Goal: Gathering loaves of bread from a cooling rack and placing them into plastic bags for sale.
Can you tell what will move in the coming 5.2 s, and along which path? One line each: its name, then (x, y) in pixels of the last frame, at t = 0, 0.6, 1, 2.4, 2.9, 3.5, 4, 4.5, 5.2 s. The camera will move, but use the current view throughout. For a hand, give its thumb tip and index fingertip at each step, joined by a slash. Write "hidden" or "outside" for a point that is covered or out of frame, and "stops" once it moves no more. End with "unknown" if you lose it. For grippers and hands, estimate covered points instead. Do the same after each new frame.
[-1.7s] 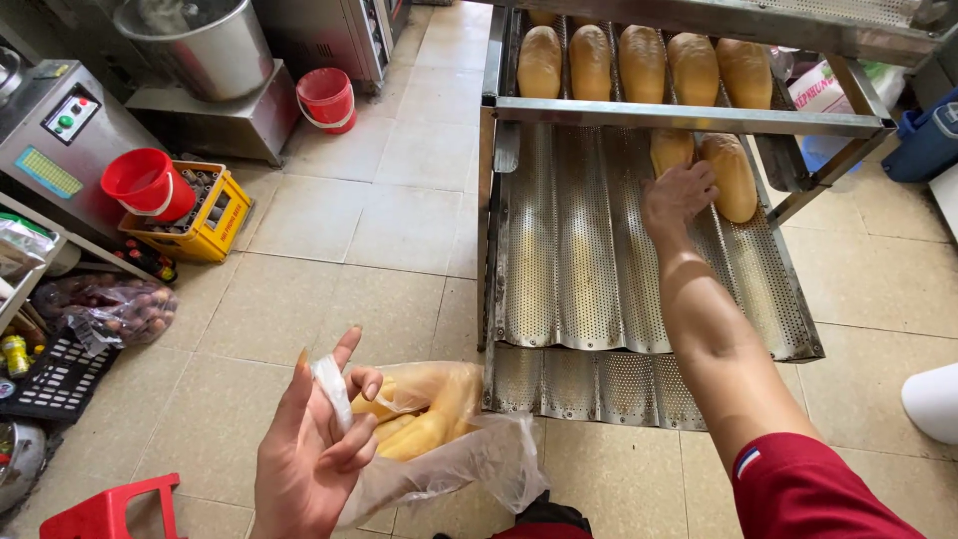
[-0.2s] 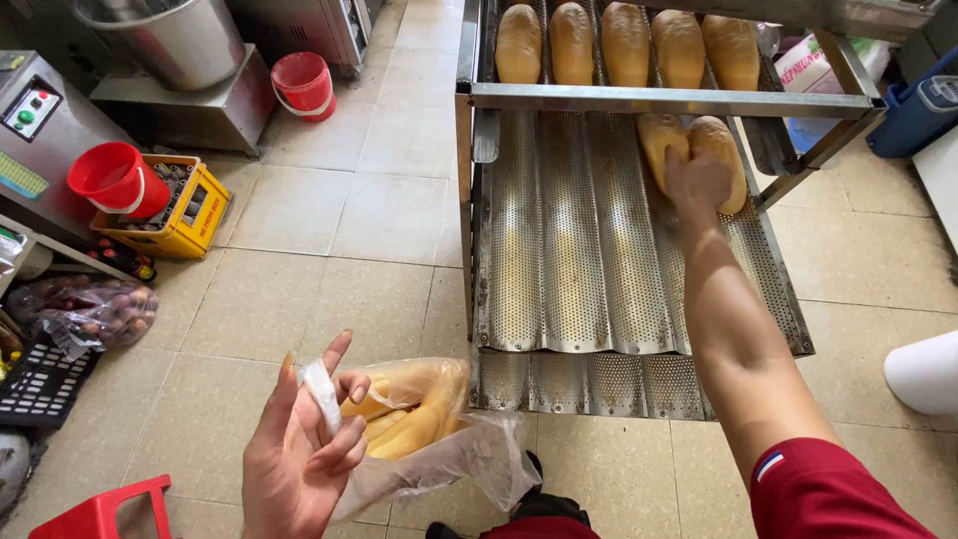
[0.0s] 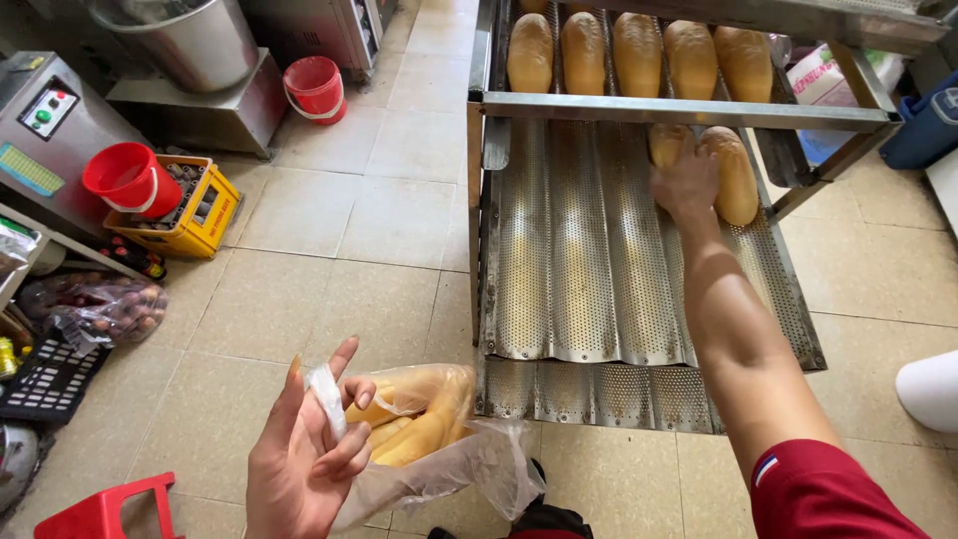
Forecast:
clear plastic bag: (424, 439) (419, 429) (418, 422) (416, 417) (451, 409) (435, 408) (436, 437) (423, 431) (419, 431)
bread loaf: (671, 159) (671, 172) (661, 181) (681, 190) (697, 188) (679, 254) (558, 317) (393, 402) (392, 404)
bread loaf: (730, 175) (729, 181) (718, 186) (652, 197) (652, 197) (652, 197) (652, 197) (652, 197) (738, 160)
perforated metal baguette tray: (636, 244) (625, 254) (616, 256) (610, 266) (618, 264) (631, 242) stops
left hand: (285, 369)/(351, 349) (278, 365)/(351, 345) (285, 358)/(359, 344) (396, 342)/(403, 328) (479, 367)/(468, 354) (426, 357)/(439, 367) (329, 359)/(381, 329) (241, 363)/(318, 345) (265, 357)/(325, 349)
right hand: (649, 166)/(693, 128) (648, 193)/(688, 151) (655, 198)/(697, 163) (660, 198)/(672, 136) (672, 193)/(689, 136) (662, 264)/(672, 202) (396, 423)/(378, 404) (661, 194)/(698, 160) (707, 189)/(775, 175)

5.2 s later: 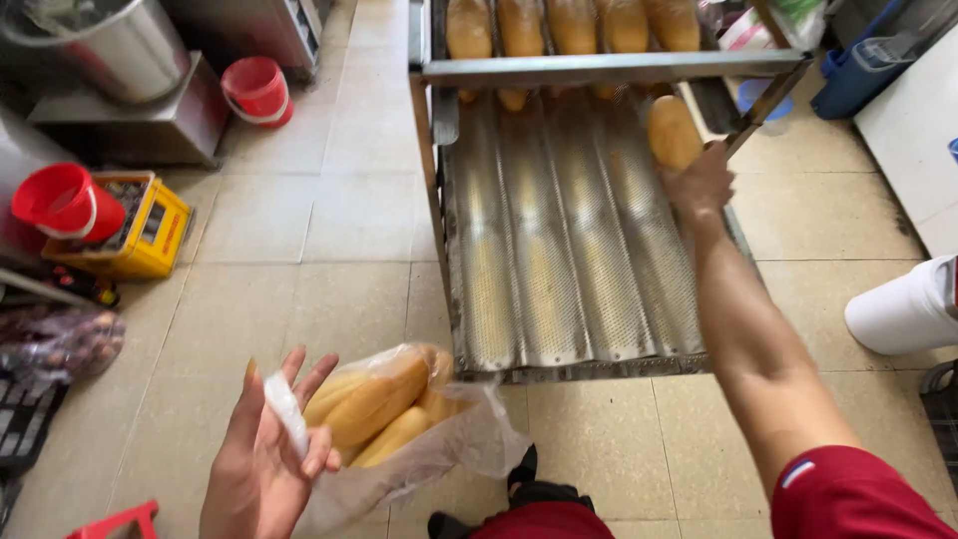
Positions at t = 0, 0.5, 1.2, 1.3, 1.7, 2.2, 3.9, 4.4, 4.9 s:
clear plastic bag: (404, 427) (388, 421) (324, 460) (327, 462) (362, 435) (422, 432) hidden hidden (412, 428)
bread loaf: (677, 141) (384, 401) hidden hidden hidden hidden hidden hidden hidden
perforated metal baguette tray: (587, 232) (587, 232) (587, 232) (587, 232) (587, 232) (587, 232) (573, 138) (563, 135) (575, 152)
perforated metal baguette tray: (591, 373) (591, 373) (591, 373) (591, 373) (591, 373) (591, 373) (565, 211) (545, 204) (554, 208)
left hand: (238, 374)/(299, 358) (249, 352)/(299, 317) (182, 430)/(238, 397) (217, 434)/(246, 408) (211, 427)/(274, 406) (256, 401)/(333, 383) unknown
right hand: (655, 165)/(713, 148) (424, 413)/(407, 351) (358, 367)/(350, 373) (334, 382)/(334, 390) (387, 337)/(398, 338) (646, 308)/(629, 304) (550, 216)/(542, 223) (517, 196)/(516, 194) (606, 87)/(588, 88)

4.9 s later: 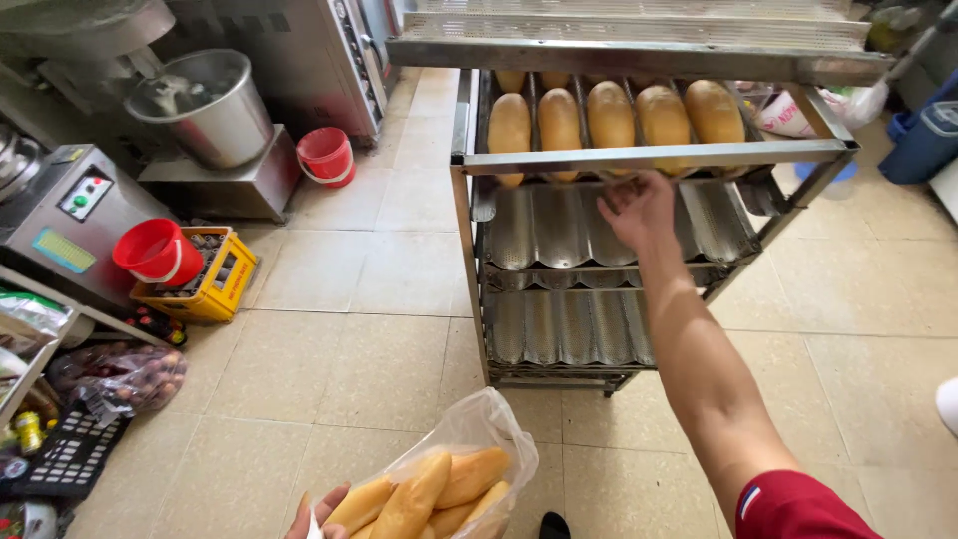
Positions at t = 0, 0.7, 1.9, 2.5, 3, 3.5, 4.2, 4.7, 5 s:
clear plastic bag: (434, 482) (513, 451) (546, 476) (512, 472) (526, 460) (519, 453) (523, 449) stops
bread loaf: (716, 117) (850, 201) (605, 481) (600, 469) (597, 459) (580, 451) (581, 447) (572, 440) (576, 437)
bread loaf: (663, 123) (663, 123) (704, 259) (550, 421) (539, 451) (530, 443) (534, 439) stops
bread loaf: (611, 121) (611, 121) (611, 121) (611, 121) (668, 239) (685, 233) (671, 225) (651, 225) (649, 221)
perforated metal baguette tray: (617, 123) (618, 224) stops
left hand: (305, 495)/(352, 490) (409, 398)/(447, 395) (450, 363)/(494, 355) (433, 334)/(500, 334) (413, 341)/(479, 336) (414, 339)/(476, 331) stops
right hand: (645, 172)/(629, 171) (820, 233)/(865, 231) (684, 285)/(745, 253) (590, 437)/(564, 363) (655, 256)/(709, 237) (682, 243)/(729, 220) (662, 234)/(709, 209) (625, 223)/(674, 216) (620, 222)/(693, 193)

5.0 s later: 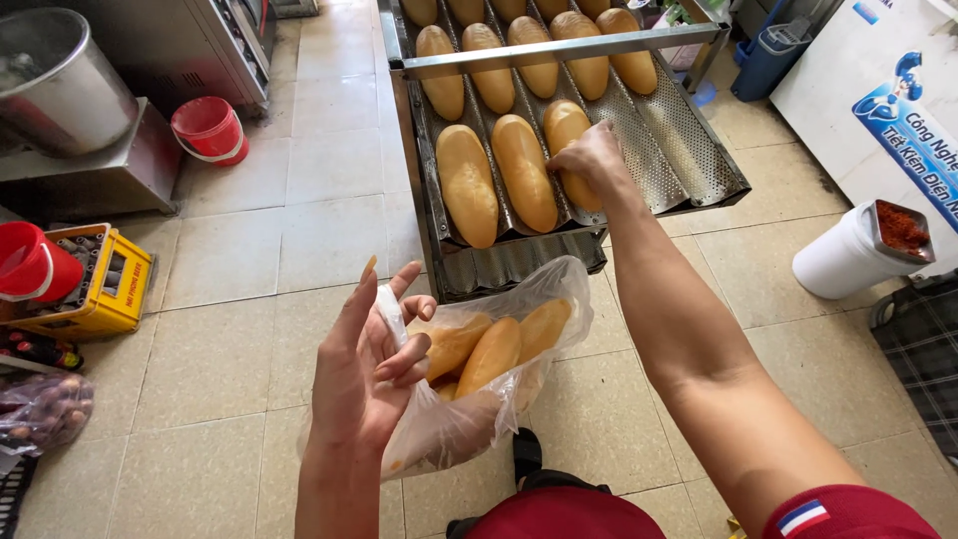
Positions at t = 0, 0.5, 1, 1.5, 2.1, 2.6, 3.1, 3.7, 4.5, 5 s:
clear plastic bag: (482, 371) (482, 365) (475, 370) (462, 378) (464, 368) (457, 373) (459, 376) (446, 359) (447, 377) (438, 381)
bread loaf: (542, 329) (547, 326) (544, 332) (523, 337) (525, 327) (516, 333) (522, 338) (503, 319) (515, 341) (499, 341)
bread loaf: (489, 359) (492, 353) (495, 350) (476, 359) (478, 349) (472, 354) (474, 358) (461, 342) (465, 365) (448, 371)
bread loaf: (573, 153) (590, 115) (444, 367) (426, 375) (432, 367) (424, 372) (420, 372) (412, 357) (393, 385) (371, 398)
bread loaf: (524, 174) (524, 174) (524, 174) (542, 159) (528, 158) (519, 147) (518, 147) (518, 153) (351, 323) hidden
bread loaf: (467, 186) (467, 186) (467, 186) (467, 186) (467, 186) (467, 186) (467, 186) (467, 186) (467, 186) (487, 131)
left hand: (364, 276)/(415, 267) (360, 268)/(418, 263) (333, 270)/(409, 264) (340, 280)/(402, 274) (339, 279)/(399, 272) (342, 274)/(400, 267) (338, 279)/(401, 271) (335, 279)/(392, 271) (307, 290)/(390, 277) (294, 297)/(376, 288)
right hand: (545, 163)/(607, 130) (569, 135)/(613, 84) (498, 214)/(509, 184) (541, 170)/(572, 155) (517, 173)/(540, 163) (506, 147)/(530, 145) (509, 141)/(541, 146) (508, 170)/(544, 161) (421, 298)/(412, 275) (524, 172)/(536, 136)

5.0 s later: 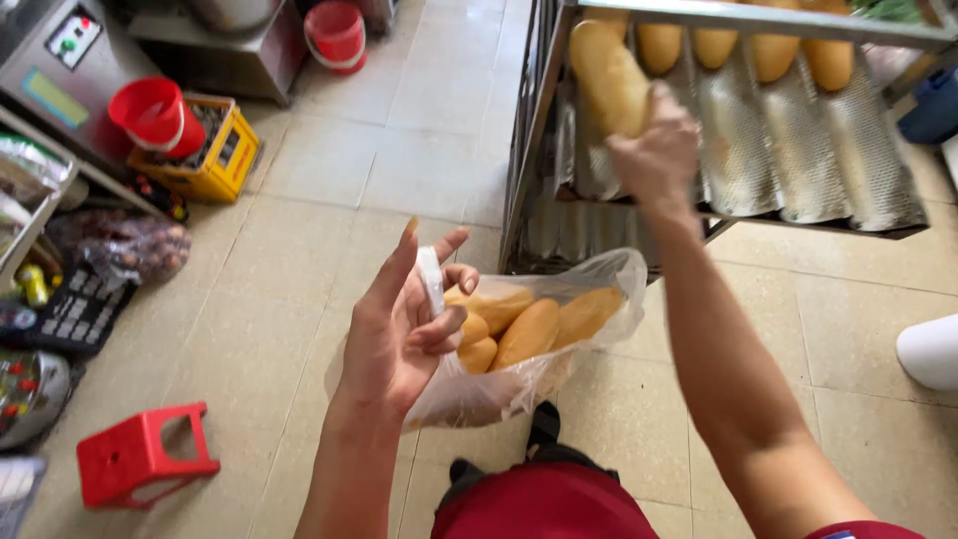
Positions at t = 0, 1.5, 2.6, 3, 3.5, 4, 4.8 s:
clear plastic bag: (516, 341) (240, 140) outside outside outside outside (757, 42)
bread loaf: (611, 82) (179, 105) hidden hidden hidden hidden hidden
left hand: (396, 233)/(465, 236) (147, 143)/(183, 163) outside outside outside outside outside
right hand: (627, 134)/(650, 93) (249, 76)/(253, 112) outside outside outside outside (743, 51)/(750, 58)

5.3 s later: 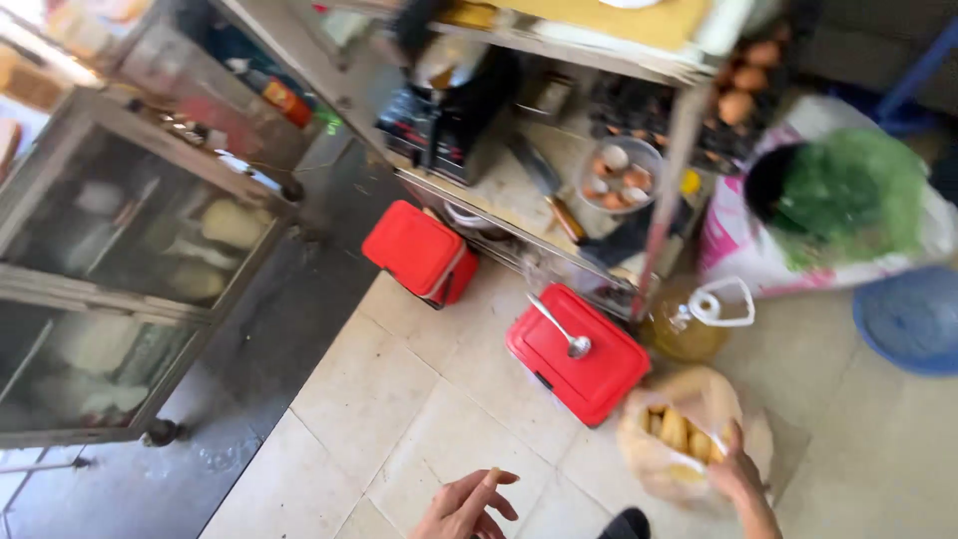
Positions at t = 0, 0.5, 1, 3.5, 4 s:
clear plastic bag: (693, 437) (625, 458) hidden hidden hidden
blue plastic bag: (128, 111) (128, 111) (128, 111) (128, 111) outside
left hand: (492, 475)/(507, 479) (190, 308)/(240, 292) outside outside outside
right hand: (711, 460)/(736, 415) (387, 360)/(387, 336) outside outside unknown

